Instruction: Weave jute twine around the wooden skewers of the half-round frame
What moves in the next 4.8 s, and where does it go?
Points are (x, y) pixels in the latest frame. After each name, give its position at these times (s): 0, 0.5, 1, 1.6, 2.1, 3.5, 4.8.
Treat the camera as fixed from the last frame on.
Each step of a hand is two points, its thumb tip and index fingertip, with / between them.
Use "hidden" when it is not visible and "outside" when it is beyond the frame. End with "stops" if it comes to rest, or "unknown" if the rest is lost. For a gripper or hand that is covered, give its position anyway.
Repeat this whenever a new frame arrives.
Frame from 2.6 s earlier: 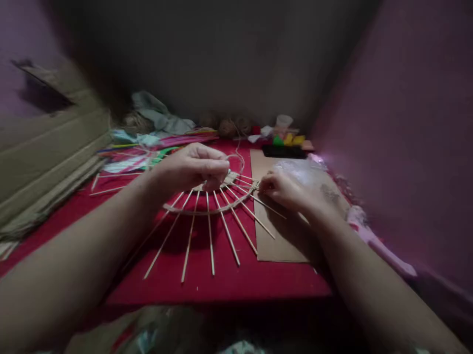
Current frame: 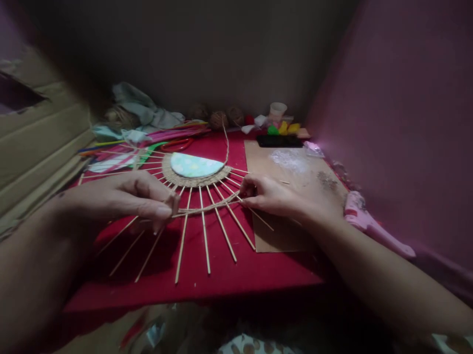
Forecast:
jute twine strand: (177, 206) (171, 212) (150, 157) (207, 179) (224, 178) (224, 184) (224, 184)
left hand: (180, 207)/(154, 233) (181, 194)/(177, 208) (157, 158)/(158, 162) (202, 179)/(203, 188) (230, 176)/(227, 184) (227, 179)/(244, 197) (227, 181)/(228, 200)
right hand: (246, 202)/(243, 198) (245, 205)/(246, 199) (245, 208)/(242, 198) (232, 186)/(228, 186) (221, 184)/(229, 186) (221, 187)/(220, 187) (222, 189)/(221, 192)

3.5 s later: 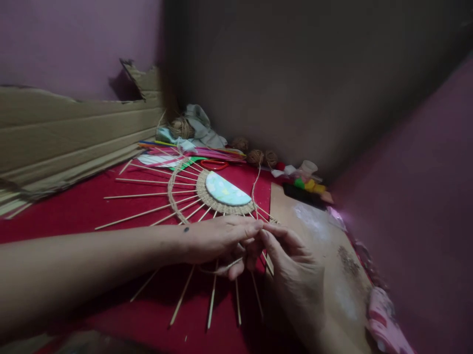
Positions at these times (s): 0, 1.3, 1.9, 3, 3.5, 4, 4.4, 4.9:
jute twine strand: (262, 227) (260, 227) (265, 227) (261, 229) (249, 214) (255, 224) (251, 227) (249, 230)
left hand: (267, 225)/(274, 248) (265, 225)/(256, 243) (268, 223)/(262, 255) (269, 225)/(254, 243) (247, 215)/(245, 218) (250, 226)/(249, 223) (246, 236)/(233, 240) (240, 232)/(228, 239)

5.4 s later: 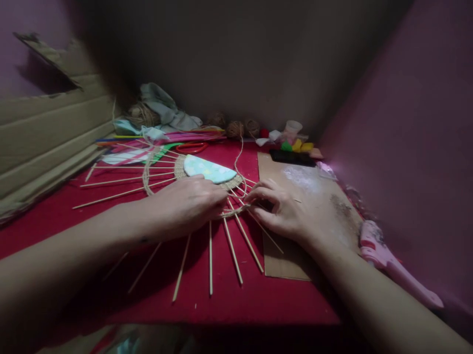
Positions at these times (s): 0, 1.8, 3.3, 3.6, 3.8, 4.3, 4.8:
jute twine strand: (234, 200) (214, 241) hidden (184, 192) (178, 194) (177, 191) (179, 190)
left hand: (225, 208)/(221, 210) (211, 247)/(198, 250) unknown
right hand: (253, 207)/(247, 207) (232, 225)/(231, 231) (233, 221)/(228, 228) (241, 222)/(228, 223) (241, 221)/(237, 223) (240, 222)/(235, 227) (273, 177)/(272, 180)

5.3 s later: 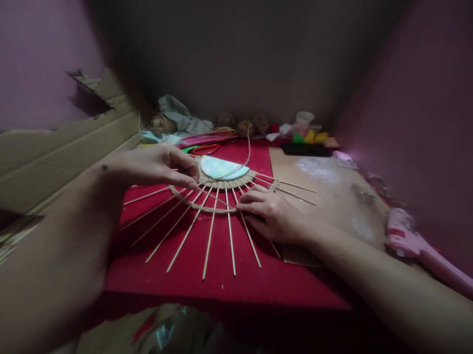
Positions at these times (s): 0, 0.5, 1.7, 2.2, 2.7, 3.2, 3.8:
jute twine strand: (200, 187) (186, 204) (184, 214) (185, 226) (210, 264) (189, 222) (174, 191)
left hand: (198, 188)/(194, 191) (181, 207)/(182, 210) (177, 217)/(179, 223) (181, 226)/(180, 230) (202, 278)/(190, 299) unknown
right hand: (248, 213)/(237, 215) (246, 206)/(230, 213) (247, 215)/(224, 213) (231, 224)/(212, 229) (220, 226)/(223, 236) (224, 227)/(222, 236) (227, 226)/(216, 231)

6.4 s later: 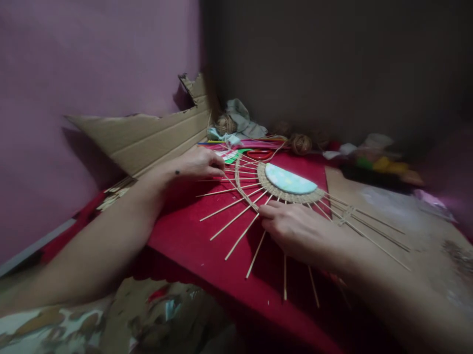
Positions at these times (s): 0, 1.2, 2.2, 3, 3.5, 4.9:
jute twine strand: (224, 173) (203, 200) (208, 173) (224, 133) (229, 136) (234, 152)
left hand: (224, 174)/(218, 178) (201, 200)/(197, 206) (209, 173)/(201, 179) (224, 128)/(225, 130) (230, 133)/(233, 133) (230, 151)/(234, 152)
right hand: (272, 225)/(275, 239) (248, 201)/(248, 208) (255, 211)/(253, 218) (256, 219)/(250, 223) (257, 183)/(269, 167) (287, 181)/(269, 173)

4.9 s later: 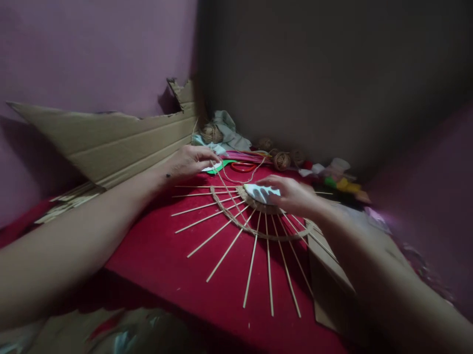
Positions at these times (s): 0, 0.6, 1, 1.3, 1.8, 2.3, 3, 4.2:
jute twine strand: (220, 164) (212, 167) (203, 172) (240, 204) (236, 214) (234, 215) (226, 223) (188, 256)
left hand: (216, 163)/(220, 164) (211, 167)/(214, 169) (205, 166)/(210, 164) (240, 204)/(243, 203) (235, 215)/(227, 218) (233, 218)/(226, 220) (222, 225)/(220, 228) (176, 263)/(185, 264)
right hand: (269, 197)/(253, 188) (273, 210)/(260, 209) (279, 223)/(273, 225) (275, 221)/(268, 220) (274, 225)/(263, 222) (273, 227)/(260, 223) (237, 228)/(231, 233) (239, 239)/(239, 242)

